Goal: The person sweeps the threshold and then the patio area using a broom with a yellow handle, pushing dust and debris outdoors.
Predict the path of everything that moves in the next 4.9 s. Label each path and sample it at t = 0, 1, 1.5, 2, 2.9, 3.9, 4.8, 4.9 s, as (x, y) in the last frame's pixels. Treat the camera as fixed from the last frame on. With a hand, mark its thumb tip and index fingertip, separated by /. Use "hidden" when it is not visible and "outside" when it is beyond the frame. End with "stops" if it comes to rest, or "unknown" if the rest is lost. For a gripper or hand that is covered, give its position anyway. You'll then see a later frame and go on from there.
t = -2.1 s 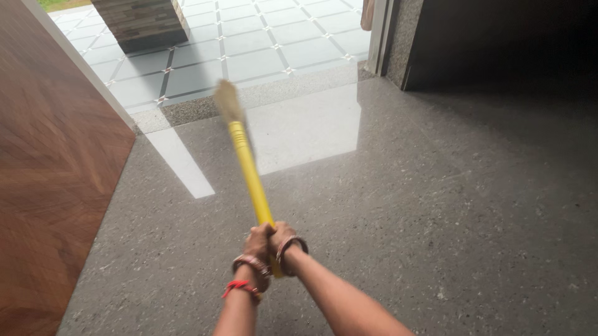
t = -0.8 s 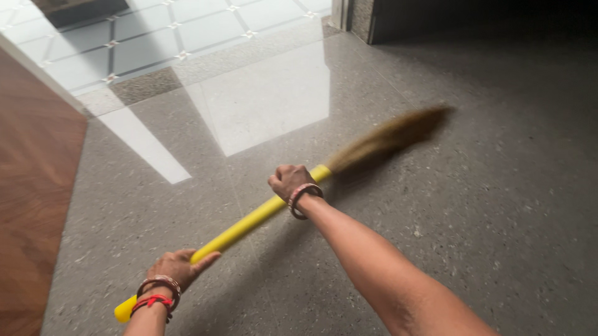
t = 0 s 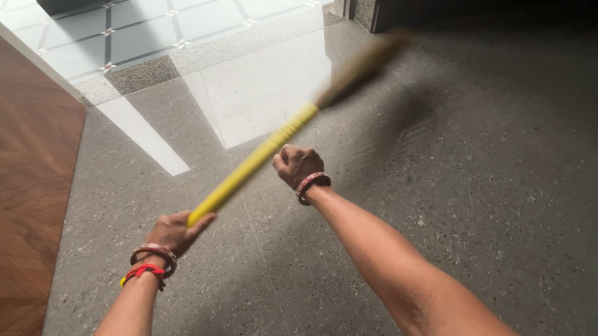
grass broom with yellow handle: (269, 149) (192, 118) (282, 171) (167, 130) (295, 107) (207, 119) (246, 68) (230, 73)
left hand: (211, 217)/(197, 226) (191, 184)/(184, 209) (220, 238)/(202, 246) (187, 182)/(191, 213) (267, 170)/(277, 186) (226, 168)/(236, 178) (229, 167)/(249, 179) (224, 166)/(244, 178)
right hand: (276, 155)/(283, 161) (302, 178)/(307, 185) (295, 188)/(301, 190) (296, 194)/(299, 206) (299, 170)/(301, 181) (257, 177)/(266, 191) (271, 125)/(278, 139) (263, 129)/(273, 142)

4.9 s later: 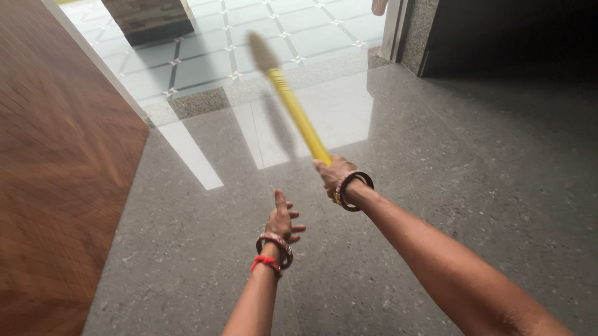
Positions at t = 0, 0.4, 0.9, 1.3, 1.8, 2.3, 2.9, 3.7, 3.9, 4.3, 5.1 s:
grass broom with yellow handle: (293, 108) (286, 144) (383, 127) (293, 132) (282, 151) (357, 119) (283, 117) (242, 129) (267, 107) (336, 101) (218, 103)
left hand: (275, 191)/(289, 205) (286, 193)/(299, 209) (298, 190)/(310, 210) (324, 168)/(297, 178) (318, 186)/(308, 196) (359, 161)/(349, 174) (304, 151)/(299, 162) (269, 158)/(274, 165) (254, 148)/(257, 158) (223, 135)/(229, 151) (236, 143)/(224, 156)
right hand: (317, 162)/(324, 174) (332, 186)/(347, 186) (367, 171)/(359, 189) (289, 195)/(291, 203) (322, 217)/(323, 217) (357, 185)/(355, 192) (296, 175)/(300, 183) (308, 172)/(308, 160) (318, 164)/(322, 154) (304, 162)/(306, 166) (219, 190)/(226, 190)

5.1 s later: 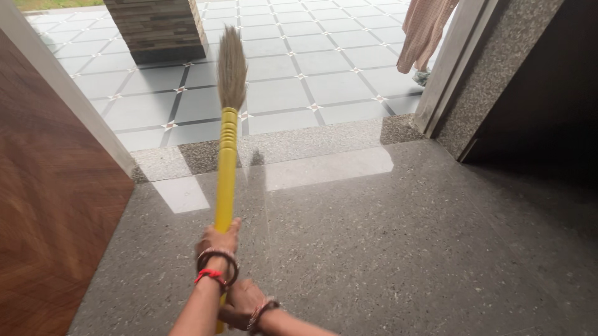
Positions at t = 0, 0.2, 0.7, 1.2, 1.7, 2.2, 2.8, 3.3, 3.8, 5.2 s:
grass broom with yellow handle: (226, 168) (240, 171) (313, 246) (285, 157) (328, 260) (264, 177) (296, 237) (249, 176) (329, 240) (241, 215)
left hand: (244, 221)/(225, 234) (244, 218)/(227, 237) (250, 272)/(231, 268) (273, 194)/(255, 210) (242, 268)/(219, 265) (248, 212)/(227, 228) (229, 268)/(211, 272) (228, 220)/(209, 241) (270, 260)/(249, 259) (210, 262)/(189, 282)
right hand: (216, 293)/(224, 287) (255, 280)/(267, 281) (340, 205)/(341, 207) (339, 210)/(339, 208) (341, 202)/(343, 200) (344, 214)/(347, 212) (345, 212)/(347, 211) (357, 216)/(358, 214) (358, 209)/(361, 206) (346, 221)/(349, 220)

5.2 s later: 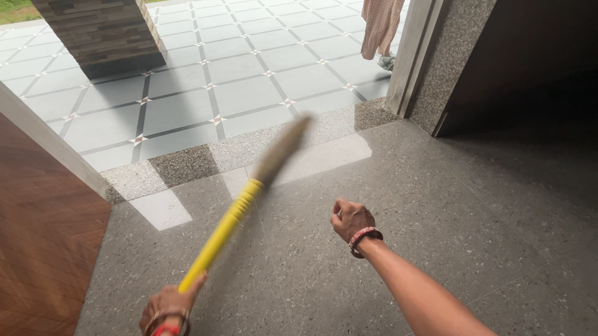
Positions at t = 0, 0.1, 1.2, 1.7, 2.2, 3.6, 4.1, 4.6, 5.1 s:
grass broom with yellow handle: (229, 222) (213, 214) (253, 229) (258, 184) (317, 218) (276, 175) (314, 178) (308, 186) (258, 191)
left hand: (202, 274)/(182, 298) (198, 262)/(178, 288) (213, 281)/(188, 309) (220, 244)/(194, 264) (264, 253)/(238, 256) (258, 211)/(236, 223) (289, 211)/(264, 222) (310, 242)/(316, 244) (258, 228)/(255, 238)
right hand: (336, 214)/(338, 213) (337, 216)/(339, 214) (349, 210)/(351, 209) (359, 204)/(360, 203) (343, 207)/(346, 205) (356, 222)/(358, 219) (363, 224)/(365, 221) (311, 225)/(313, 241) (305, 241)/(323, 245)

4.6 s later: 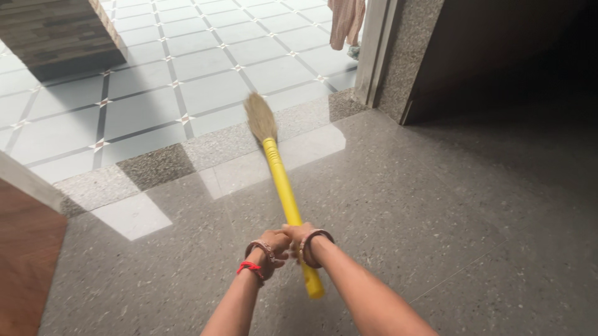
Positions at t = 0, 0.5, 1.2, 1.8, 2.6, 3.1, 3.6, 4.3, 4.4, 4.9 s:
grass broom with yellow handle: (281, 182) (229, 190) (255, 178) (225, 207) (243, 165) (233, 197) (210, 171) (215, 196) (197, 202) (239, 199)
left hand: (287, 237)/(293, 239) (233, 228)/(230, 238) (230, 252)/(225, 254) (222, 236)/(219, 255) (226, 237)/(220, 239) (230, 240)/(223, 238) (226, 180)/(232, 191) (216, 195)/(239, 211) (206, 198)/(233, 214) (244, 216)/(246, 226)
right hand: (286, 220)/(289, 236) (280, 237)/(299, 240) (295, 213)/(312, 220) (295, 233)/(313, 235) (297, 207)/(317, 217) (287, 217)/(308, 215) (234, 181)/(256, 173) (244, 221)/(267, 217) (248, 227)/(272, 223) (262, 218)/(288, 217)

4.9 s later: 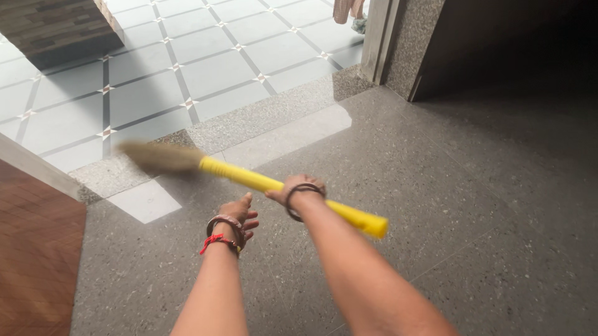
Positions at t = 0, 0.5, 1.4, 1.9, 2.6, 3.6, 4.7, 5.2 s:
grass broom with yellow handle: (243, 176) (306, 156) (280, 152) (251, 182) (242, 179) (246, 163) (268, 176) (260, 184)
left hand: (249, 193)/(252, 204) (250, 185)/(253, 197) (270, 188)/(268, 195) (266, 223)/(252, 229) (220, 231)/(202, 239) (236, 198)/(212, 211) (257, 201)/(234, 225) (235, 229)/(219, 237)
right hand: (266, 194)/(292, 193) (297, 182)/(282, 210) (263, 190)/(265, 207) (241, 219)/(244, 234) (285, 174)/(286, 174) (289, 163)/(289, 163) (298, 176)/(298, 177) (292, 168)/(292, 169)

